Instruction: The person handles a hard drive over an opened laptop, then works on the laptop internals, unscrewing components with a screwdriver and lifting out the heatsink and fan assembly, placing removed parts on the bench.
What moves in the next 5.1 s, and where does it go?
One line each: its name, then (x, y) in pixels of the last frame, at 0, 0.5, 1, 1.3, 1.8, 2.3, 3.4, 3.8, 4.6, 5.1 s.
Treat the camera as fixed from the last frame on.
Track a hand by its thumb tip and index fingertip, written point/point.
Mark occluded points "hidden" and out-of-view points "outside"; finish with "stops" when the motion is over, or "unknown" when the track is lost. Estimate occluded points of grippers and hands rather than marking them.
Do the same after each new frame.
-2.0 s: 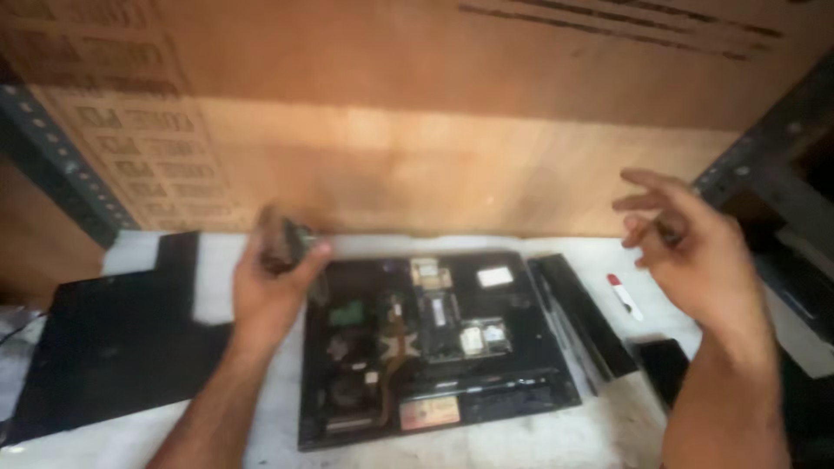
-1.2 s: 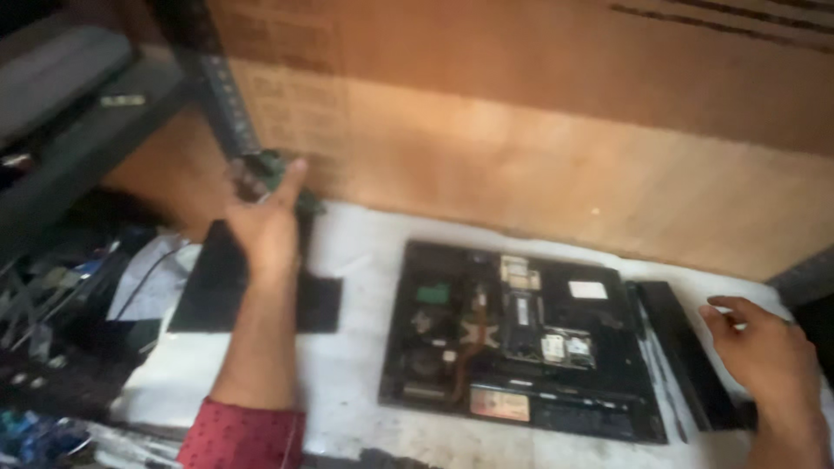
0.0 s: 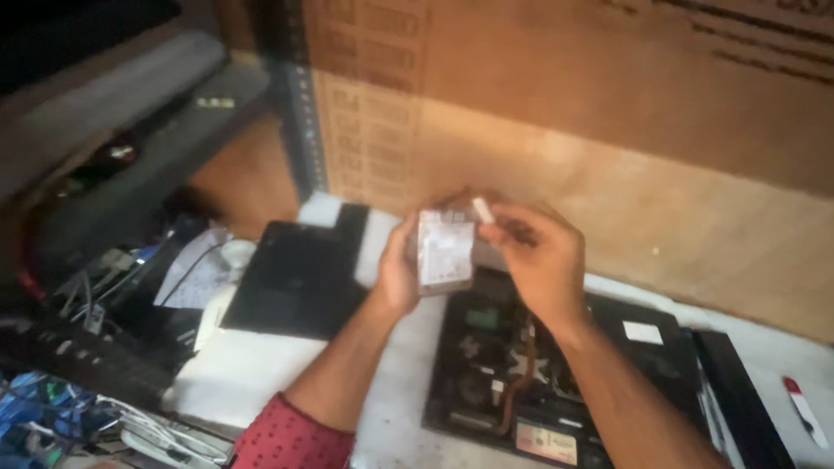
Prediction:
2.5-inch hard drive: (444, 250) (438, 244) (437, 243) (441, 248) (429, 234) (450, 255) (515, 352) (524, 374) stops
small white strip: (482, 210) (472, 210) (462, 211) (456, 212) (462, 214) (469, 217) hidden hidden hidden hidden
left hand: (408, 213)/(448, 207) (409, 206)/(443, 204) (416, 216)/(450, 208) (418, 219)/(449, 213) (395, 213)/(435, 202) (417, 226)/(452, 219) (459, 314)/(562, 291) (468, 325)/(570, 331) (473, 327)/(571, 323) (473, 326)/(570, 315)
right hand: (489, 231)/(496, 212) (461, 244)/(456, 236) (454, 247)/(452, 242) (457, 235)/(455, 229) (448, 278)/(443, 272) (471, 244)/(470, 236) outside outside outside outside

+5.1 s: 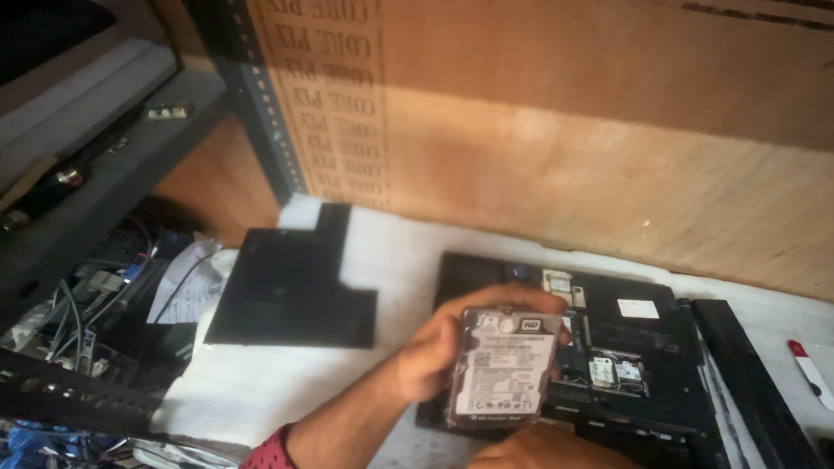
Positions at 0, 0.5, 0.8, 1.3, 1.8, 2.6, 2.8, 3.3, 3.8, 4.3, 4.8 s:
2.5-inch hard drive: (503, 369) (500, 363) (501, 362) (501, 359) (502, 357) (499, 354) (498, 352) (497, 352) (456, 285) (423, 222) (468, 270)
small white strip: hidden hidden hidden hidden hidden hidden hidden hidden hidden (569, 289) (555, 274)
left hand: (441, 326)/(552, 303) (440, 323)/(549, 298) (439, 322)/(547, 296) (437, 314)/(547, 292) (437, 313)/(543, 290) (440, 313)/(539, 288) (439, 310)/(538, 287) (435, 309)/(538, 286) (468, 251)/(474, 220) (454, 223)/(425, 194) (431, 228)/(474, 227)
right hand: outside outside outside outside outside outside outside outside outside (536, 291)/(540, 289) (519, 272)/(513, 246)

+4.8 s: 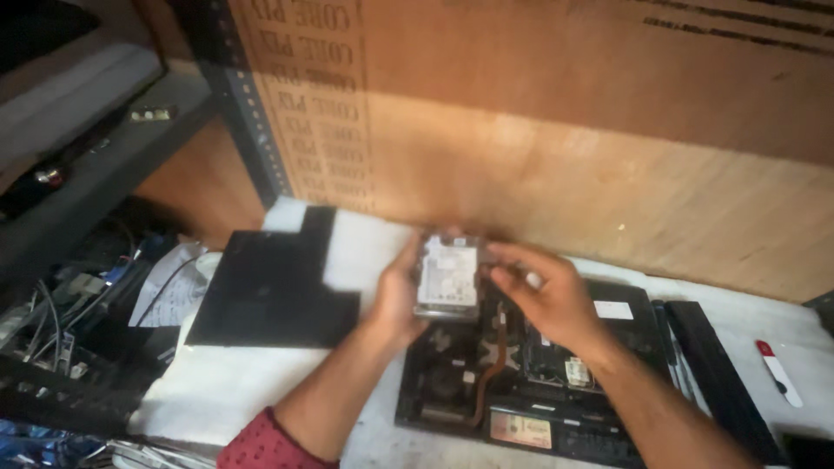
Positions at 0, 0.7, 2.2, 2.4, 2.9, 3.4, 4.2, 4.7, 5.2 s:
2.5-inch hard drive: (448, 275) (459, 281) (456, 293) (458, 291) (459, 294) (458, 298) stops
small white strip: (532, 279) (524, 277) (512, 270) (513, 270) (511, 272) (499, 276) (491, 281) (518, 269) (464, 251)
left hand: (413, 234)/(455, 234) (433, 242)/(458, 238) (448, 275)/(453, 249) (450, 272)/(456, 247) (447, 276)/(452, 252) (448, 282)/(452, 263) (438, 295)/(449, 266) (437, 295)/(445, 276) (439, 299)/(445, 276)
right hand: (497, 277)/(491, 251) (492, 281)/(490, 251) (481, 280)/(480, 257) (481, 279)/(481, 258) (481, 279)/(483, 261) (479, 284)/(481, 265) (482, 291)/(475, 268) (525, 262)/(501, 260) (476, 255)/(453, 236)

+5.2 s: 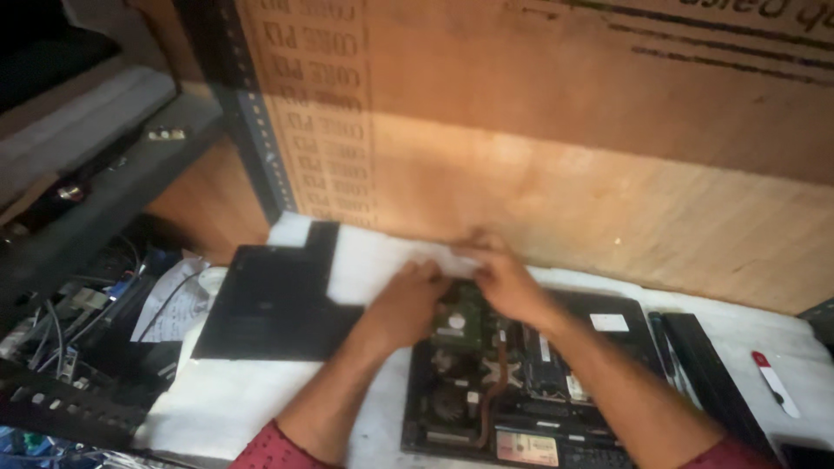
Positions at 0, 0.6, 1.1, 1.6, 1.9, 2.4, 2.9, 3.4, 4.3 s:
small white strip: (467, 264) (457, 270) (453, 279) (454, 281) (462, 282) stops
left hand: (442, 312)/(447, 290) (442, 312)/(450, 260) (436, 279)/(440, 276) (432, 285)/(445, 278) (436, 290)/(448, 285) (446, 295)/(455, 283) (449, 302)/(450, 297) (441, 292)/(433, 275) (438, 292)/(435, 275)
right hand: (477, 269)/(455, 250) (463, 281)/(455, 274) (467, 280)/(462, 274) (482, 285)/(469, 281) (487, 289)/(479, 287) (491, 287)/(476, 282) (526, 300)/(514, 277) (649, 369)/(656, 350) (687, 433)/(707, 419)

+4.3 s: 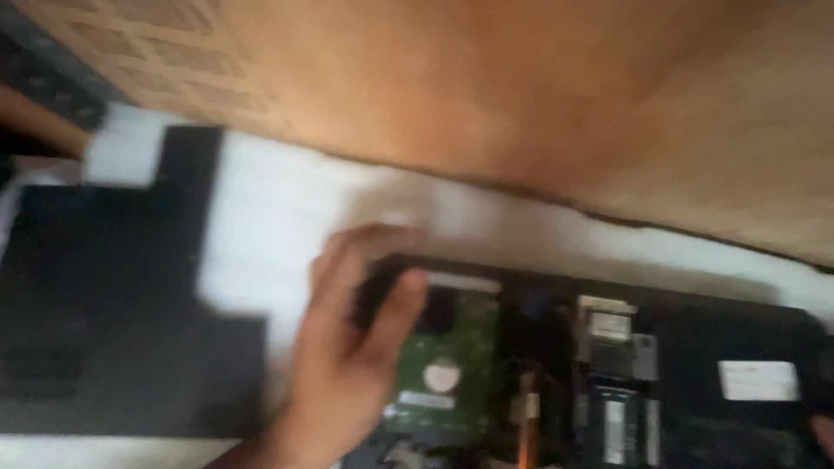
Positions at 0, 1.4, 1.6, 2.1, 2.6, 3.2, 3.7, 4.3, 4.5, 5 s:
dark-handled screwdriver: hidden (799, 354) (810, 335) outside (598, 417) (571, 441) outside outside outside outside
left hand: (417, 279)/(412, 244) (406, 212)/(417, 206) (416, 218)/(420, 210) (432, 239)/(426, 226) (427, 239)/(421, 232) (424, 254)/(421, 243) (424, 257)/(424, 246) (470, 402)/(502, 390) outside/(536, 454) outside/(595, 427)
right hand: (764, 405)/(795, 384) (810, 415)/(825, 386) outside outside (560, 452)/(666, 419) (542, 468)/outside outside outside outside outside

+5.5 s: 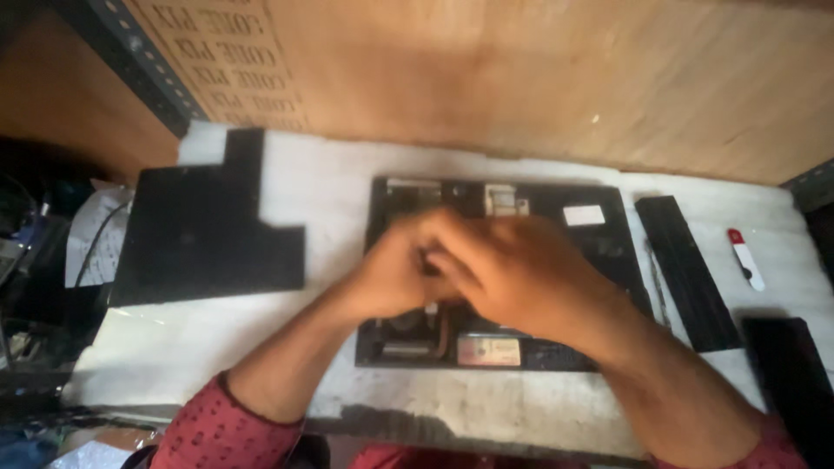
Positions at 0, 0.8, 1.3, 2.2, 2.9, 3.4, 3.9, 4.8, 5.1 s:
dark-handled screwdriver: (434, 261) (457, 255) (440, 256) (442, 259) (462, 226) (454, 224) (444, 230) (432, 240) (433, 235)
left hand: (463, 279)/(463, 251) (461, 280)/(462, 267) (461, 286)/(460, 278) (467, 277)/(468, 248) (463, 257)/(468, 244) (457, 249)/(467, 231) (459, 253)/(468, 230) (449, 254)/(460, 221) (454, 256)/(456, 213)
right hand: (435, 267)/(439, 243) (451, 279)/(451, 256) (440, 266)/(438, 246) (440, 258)/(429, 236) (457, 226)/(460, 205) (451, 224)/(453, 205) (439, 236)/(450, 216) (445, 257)/(452, 247) (426, 234)/(443, 214)

